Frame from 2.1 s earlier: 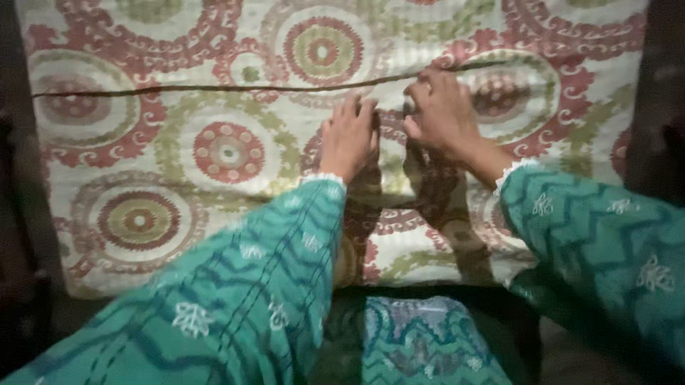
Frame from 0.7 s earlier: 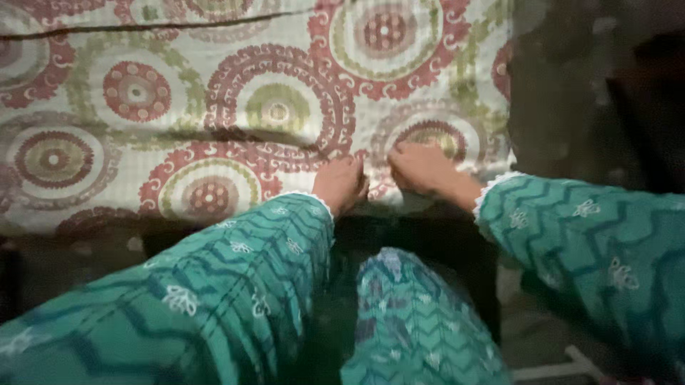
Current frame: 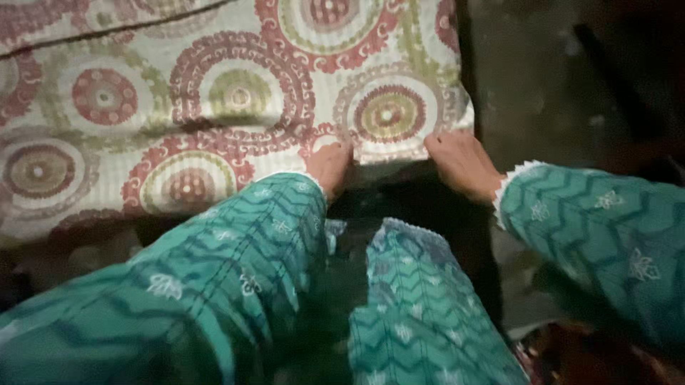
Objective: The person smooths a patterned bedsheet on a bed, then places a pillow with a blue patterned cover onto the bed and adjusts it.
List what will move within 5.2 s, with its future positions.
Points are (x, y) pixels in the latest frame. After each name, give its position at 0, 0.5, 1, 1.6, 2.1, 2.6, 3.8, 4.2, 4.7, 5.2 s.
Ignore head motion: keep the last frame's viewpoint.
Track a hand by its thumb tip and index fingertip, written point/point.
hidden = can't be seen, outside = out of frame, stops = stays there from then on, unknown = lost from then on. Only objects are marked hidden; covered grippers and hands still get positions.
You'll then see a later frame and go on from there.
patterned bedsheet with red and green circles: (225, 86) (225, 90) (245, 91) (252, 72) (209, 7) outside outside stops
left hand: (349, 162)/(345, 155) (324, 153)/(307, 127) (256, 154)/(243, 134) (151, 158)/(147, 144) (79, 167)/(58, 154) (53, 175)/(49, 182) outside outside outside outside
right hand: (442, 156)/(436, 150) (355, 151)/(352, 125) (268, 152)/(263, 129) (147, 150)/(155, 135) (90, 173)/(83, 148) (77, 181)/(84, 167) outside outside outside outside

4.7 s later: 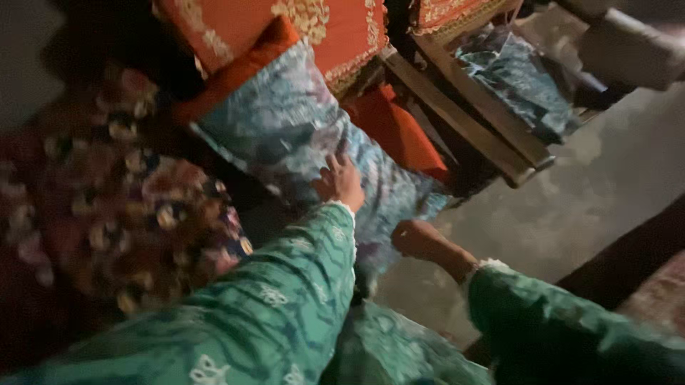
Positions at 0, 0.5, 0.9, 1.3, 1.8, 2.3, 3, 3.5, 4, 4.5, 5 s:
orange pillow: (305, 155) (304, 139) (315, 144) (438, 237) outside outside outside outside outside outside outside
blue patterned pillowcase: (316, 160) (320, 154) (331, 158) (456, 246) outside outside outside outside outside outside outside
left hand: (351, 183)/(341, 162) (332, 162)/(335, 158) (353, 155)/(350, 147) (472, 224)/(465, 217) outside outside outside outside outside outside outside
right hand: (395, 241)/(395, 242) (387, 239)/(391, 239) (382, 239)/(412, 204) (521, 268)/(527, 269) outside outside outside outside outside outside outside

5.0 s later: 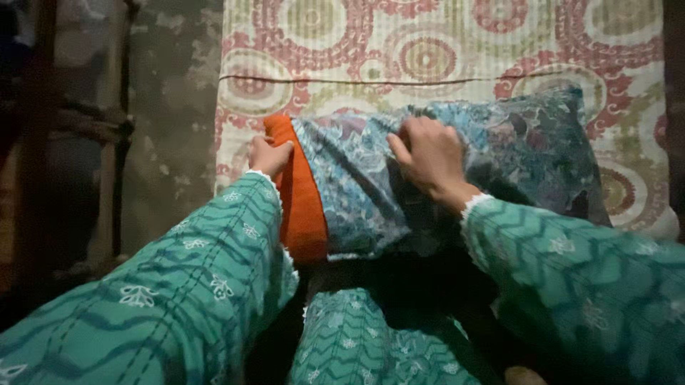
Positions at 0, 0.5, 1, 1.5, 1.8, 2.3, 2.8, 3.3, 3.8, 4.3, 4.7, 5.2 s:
orange pillow: (428, 176) (411, 182) (416, 180) (444, 128) (462, 63) (451, 171) (445, 169) (440, 158) (432, 169) (452, 165) (455, 54) (462, 157)
blue patterned pillowcase: (455, 176) (433, 160) (446, 172) (512, 136) (545, 78) (494, 173) (504, 167) (490, 147) (489, 159) (522, 143) (574, 38) (527, 155)
left hand: (291, 141)/(268, 138) (305, 126)/(266, 129) (302, 130)/(281, 137) (289, 21)/(261, 59) outside/(254, 27) (325, 177)/(291, 162) (347, 174)/(320, 150) (359, 114)/(349, 103) (364, 118)/(354, 111) (380, 111)/(371, 120) (366, 19)/(348, 46) (373, 142)/(358, 129)
right hand: (390, 137)/(406, 138) (349, 113)/(378, 115) (427, 117)/(437, 117) (552, 47)/(570, 47) (543, 60)/(569, 60) (462, 213)/(476, 209) (494, 178)/(497, 177) (432, 104)/(458, 95) (454, 104)/(469, 97) (468, 93)/(494, 105) (497, 40)/(520, 51) (480, 193)/(505, 194)

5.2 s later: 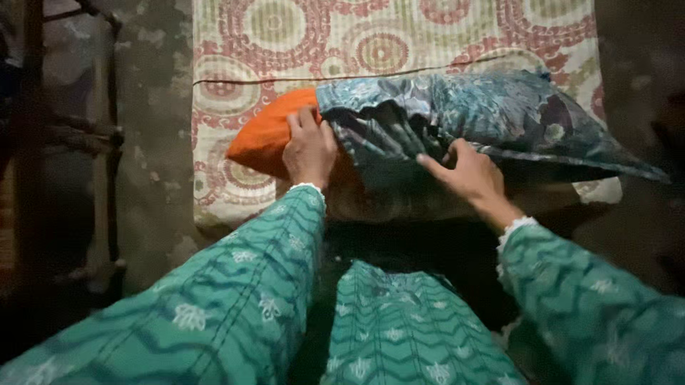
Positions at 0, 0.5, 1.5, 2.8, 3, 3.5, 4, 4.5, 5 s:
orange pillow: (407, 134) (408, 154) (400, 163) (379, 64) (395, 105) (399, 146) (409, 148) (400, 149) (397, 159)
blue patterned pillowcase: (466, 128) (479, 146) (480, 146) (467, 40) (466, 93) (461, 138) (483, 141) (474, 135) (473, 139)
left hand: (325, 126)/(311, 115) (320, 157)/(306, 151) (354, 118)/(336, 113) (355, 59)/(342, 73) (345, 86)/(330, 72) (329, 141)/(315, 123) (338, 119)/(323, 116) (354, 108)/(344, 105) (371, 107)/(362, 109)
right hand: (428, 166)/(452, 166) (454, 143)/(467, 135) (458, 106)/(472, 95) (456, 105)/(462, 90) (437, 146)/(460, 141) (424, 149)/(440, 126) (473, 121)/(494, 120) (448, 90)/(452, 77) (429, 93)/(456, 86)

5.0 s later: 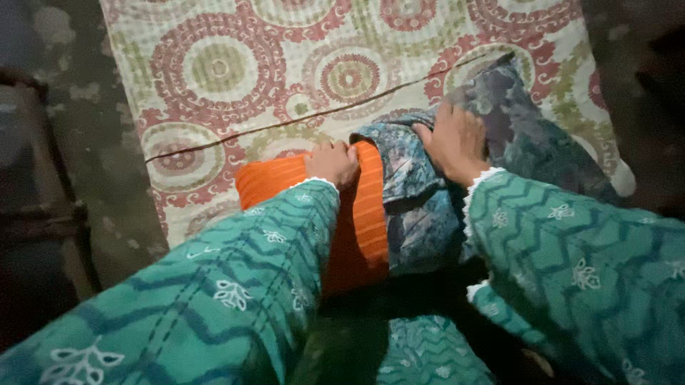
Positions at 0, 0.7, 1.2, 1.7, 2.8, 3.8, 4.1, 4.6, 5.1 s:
orange pillow: (396, 203) (366, 113) (373, 188) (383, 216) (377, 211) (386, 215) (387, 211) (385, 209) (351, 84)
blue patterned pillowcase: (476, 171) (489, 47) (473, 147) (480, 194) (481, 187) (481, 182) (484, 186) (481, 183) (487, 36)
left hand: (354, 149)/(343, 150) (283, 70)/(286, 96) (350, 197)/(327, 189) (343, 215)/(328, 215) (354, 182)/(346, 179) (370, 153)/(359, 153) (362, 145)/(352, 152) (380, 136)/(365, 147) (357, 43)/(337, 59)
right hand: (417, 128)/(445, 113) (465, 74)/(474, 72) (459, 222)/(485, 214) (440, 217)/(447, 190) (484, 138)/(492, 122) (445, 128)/(460, 107) (443, 122)/(466, 110) (446, 110)/(468, 110) outside/(511, 35)

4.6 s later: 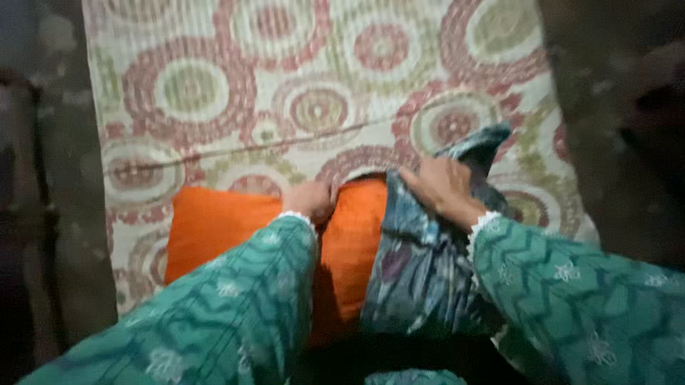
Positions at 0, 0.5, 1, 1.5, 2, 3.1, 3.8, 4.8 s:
orange pillow: (337, 257) (286, 137) (314, 179) (318, 195) (322, 203) (323, 207) (324, 204) (326, 198)
blue patterned pillowcase: (433, 241) (421, 105) (403, 159) (407, 186) (404, 194) (416, 195) (421, 186) (411, 189)
left hand: (339, 182)/(327, 190) (292, 100)/(278, 111) (292, 198)/(275, 174) (302, 215)/(284, 194) (297, 223)/(284, 216) (358, 229)/(352, 198) (360, 215)/(352, 211) (338, 144)/(329, 152)
right hand: (402, 165)/(426, 166) (416, 55)/(446, 106) (411, 206)/(433, 178) (410, 231)/(412, 217) (495, 235)/(505, 225) (466, 213)/(485, 202) (464, 178)/(474, 169) (399, 127)/(416, 117)

